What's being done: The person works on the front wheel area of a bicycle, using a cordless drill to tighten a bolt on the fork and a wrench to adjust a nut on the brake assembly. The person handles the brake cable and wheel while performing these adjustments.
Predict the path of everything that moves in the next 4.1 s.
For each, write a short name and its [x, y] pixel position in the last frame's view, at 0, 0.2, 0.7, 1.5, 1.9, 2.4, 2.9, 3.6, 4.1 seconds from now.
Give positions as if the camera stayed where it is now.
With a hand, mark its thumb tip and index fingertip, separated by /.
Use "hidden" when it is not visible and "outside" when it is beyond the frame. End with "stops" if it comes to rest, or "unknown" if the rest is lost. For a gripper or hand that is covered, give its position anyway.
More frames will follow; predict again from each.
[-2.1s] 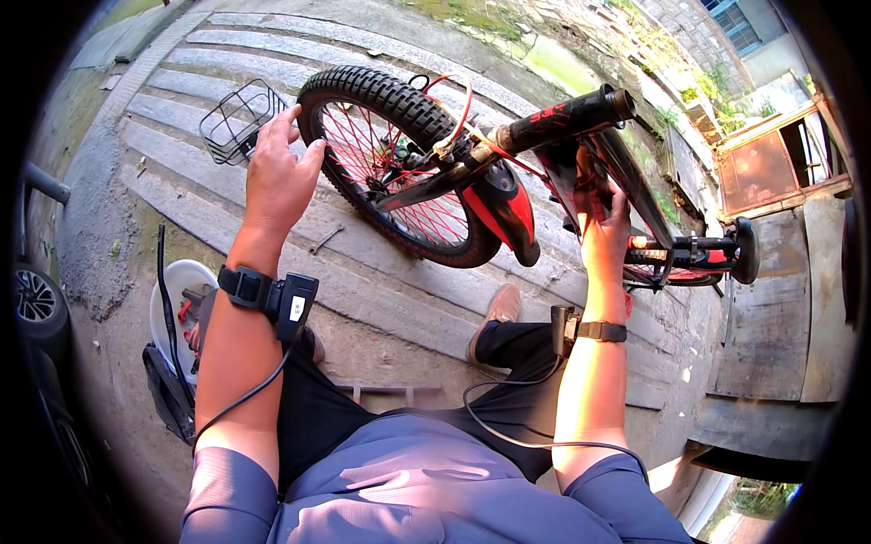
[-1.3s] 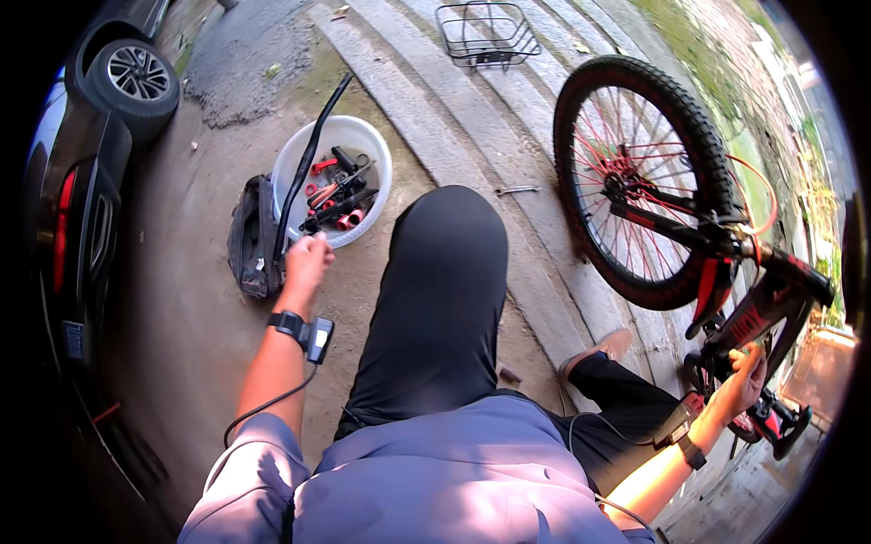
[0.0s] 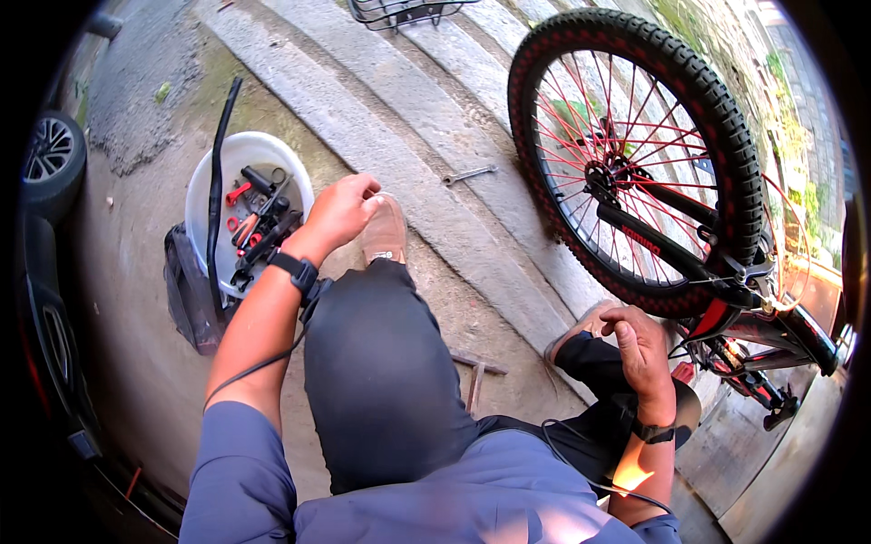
silver open-end wrench: [470, 174] [470, 174] [470, 173] [467, 177] [688, 376] [743, 432] [773, 390] [749, 350] [747, 329]
left hand: [378, 198]/[374, 189] [407, 201]/[406, 190] [442, 193]/[437, 182] [440, 181]/[439, 176] [631, 298]/[621, 280] [759, 362]/[750, 347] [787, 273]/[785, 213] [796, 261]/[785, 206] [795, 262]/[784, 210]
right hand: [616, 322]/[607, 318] [613, 322]/[603, 317] [612, 310]/[594, 303] [603, 355]/[597, 322] [627, 419]/[675, 347] [740, 425]/[744, 402] [771, 388]/[771, 374] [734, 337]/[747, 323] [745, 326]/[745, 301]

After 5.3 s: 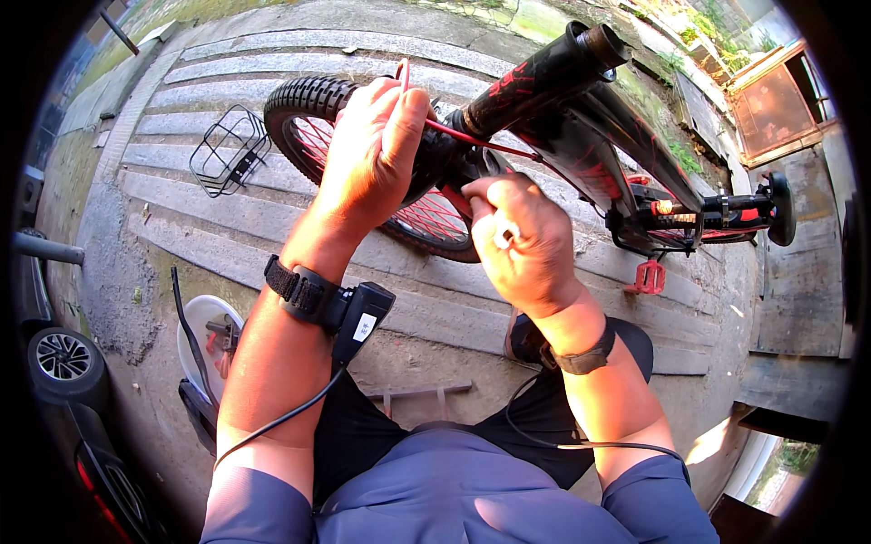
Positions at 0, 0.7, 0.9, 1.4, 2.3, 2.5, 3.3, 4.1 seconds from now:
silver open-end wrench: [498, 199] [538, 191] [538, 179] [537, 170] stops
right hand: [481, 207]/[473, 192] [538, 183]/[514, 175] [549, 173]/[519, 161] [558, 167]/[523, 153] [563, 172]/[530, 159] [559, 171]/[531, 159] [562, 170]/[530, 159] [553, 172]/[528, 158]

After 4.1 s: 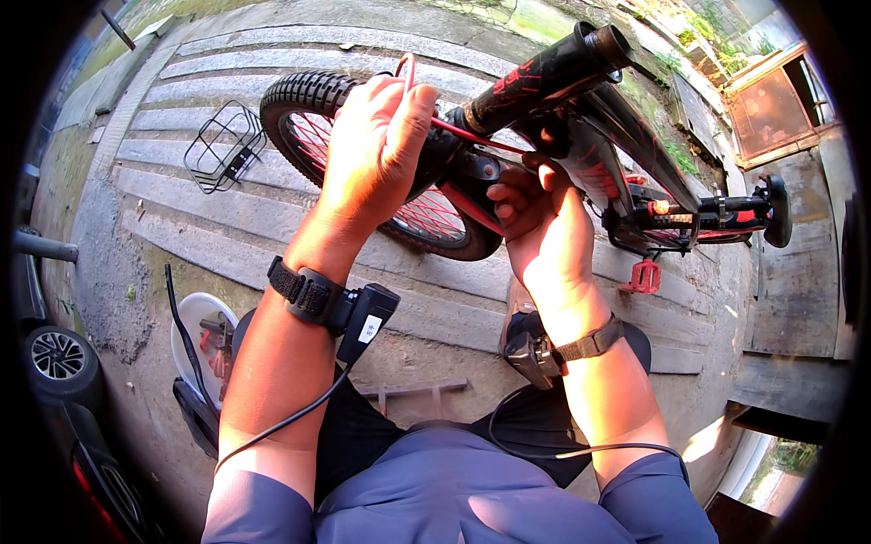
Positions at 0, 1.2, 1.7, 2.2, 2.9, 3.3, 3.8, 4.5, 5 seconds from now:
silver open-end wrench: [529, 169] [543, 195] [531, 173] [529, 167] [524, 192] [478, 206] [456, 205] [535, 174] [531, 170]
right hand: [552, 170]/[527, 157] [545, 189]/[520, 179] [559, 174]/[531, 159] [556, 172]/[529, 158] [517, 187]/[494, 179] [469, 230]/[460, 208] [452, 230]/[440, 213] [566, 178]/[535, 162] [562, 174]/[530, 161]

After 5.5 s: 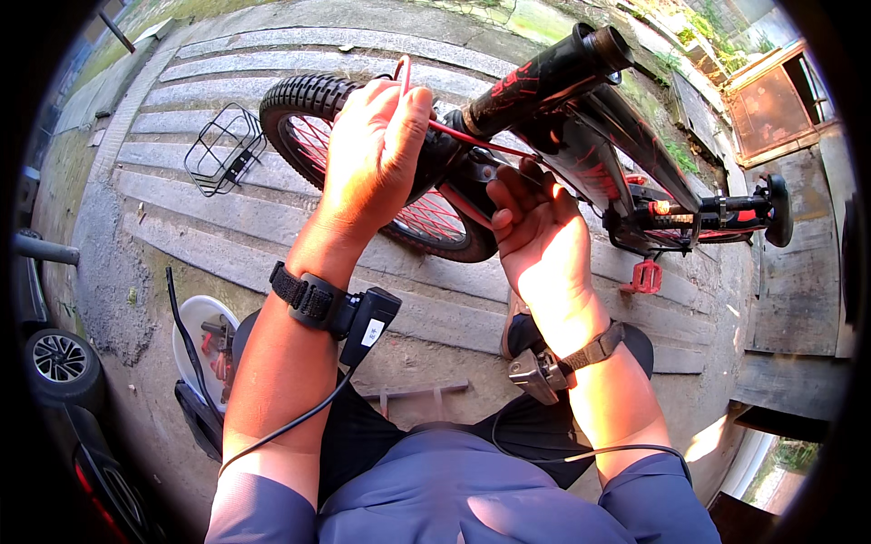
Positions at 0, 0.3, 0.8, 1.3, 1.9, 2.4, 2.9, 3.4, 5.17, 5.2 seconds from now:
silver open-end wrench: [527, 174] [527, 172] [533, 176] [528, 199] [535, 172] [531, 171] stops
right hand: [559, 179]/[526, 165] [559, 174]/[525, 161] [539, 178]/[510, 169] [509, 207]/[501, 191] [571, 179]/[537, 160] [561, 175]/[529, 160] [556, 175]/[523, 165] stops

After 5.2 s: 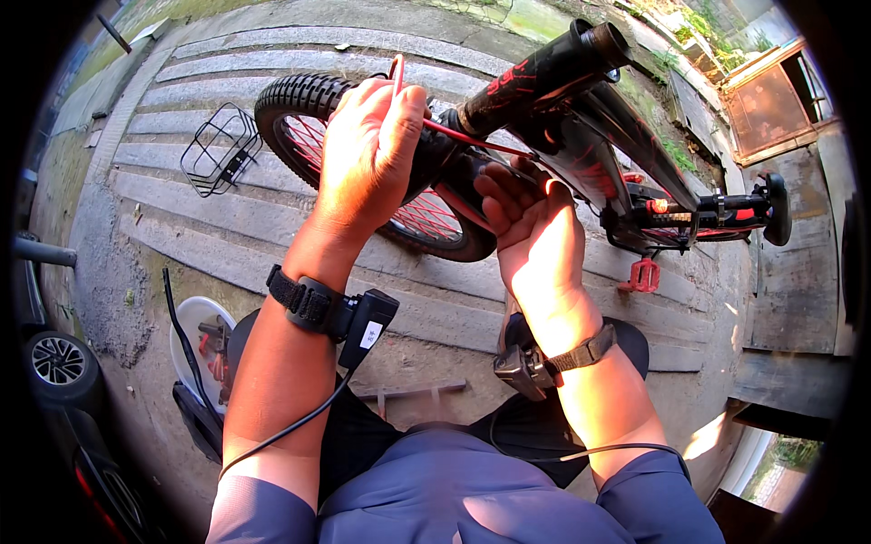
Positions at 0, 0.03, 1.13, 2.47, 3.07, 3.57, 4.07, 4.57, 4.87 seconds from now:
silver open-end wrench: [521, 171] [521, 172] [490, 205] [524, 173] [495, 204] [538, 187] [526, 176] stops
right hand: [553, 172]/[515, 160] [551, 173]/[515, 161] [480, 220]/[474, 199] [556, 174]/[519, 161] [487, 215]/[481, 194] [553, 182]/[525, 169] [556, 180]/[525, 165] stops

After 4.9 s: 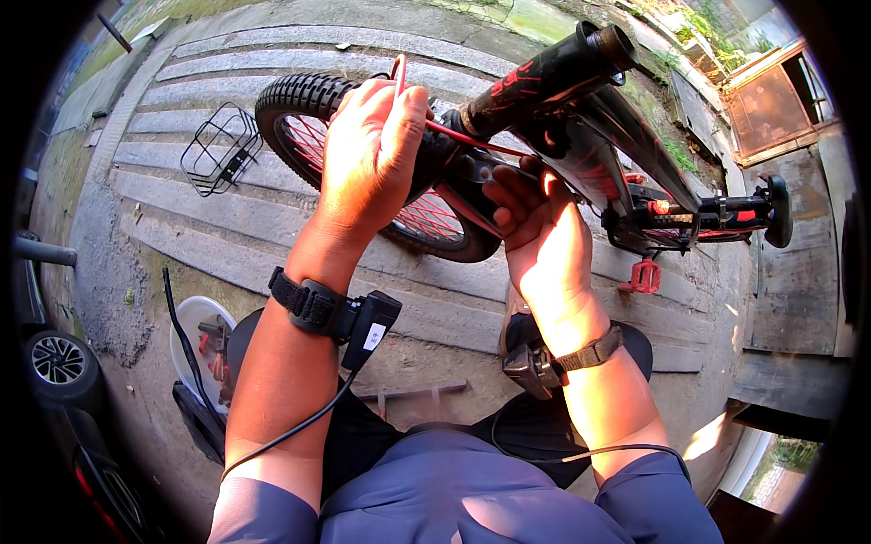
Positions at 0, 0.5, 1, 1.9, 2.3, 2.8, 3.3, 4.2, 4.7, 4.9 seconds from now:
silver open-end wrench: [527, 173] [493, 204] [539, 178] [528, 171] [490, 204] [541, 184] [528, 172] [503, 207] [534, 174] [531, 173]
right hand: [556, 175]/[522, 162] [486, 218]/[478, 199] [559, 177]/[529, 165] [557, 174]/[523, 159] [481, 219]/[478, 200] [559, 180]/[530, 172] [555, 178]/[525, 159] [491, 218]/[487, 200] [568, 179]/[531, 164] [557, 179]/[527, 162]

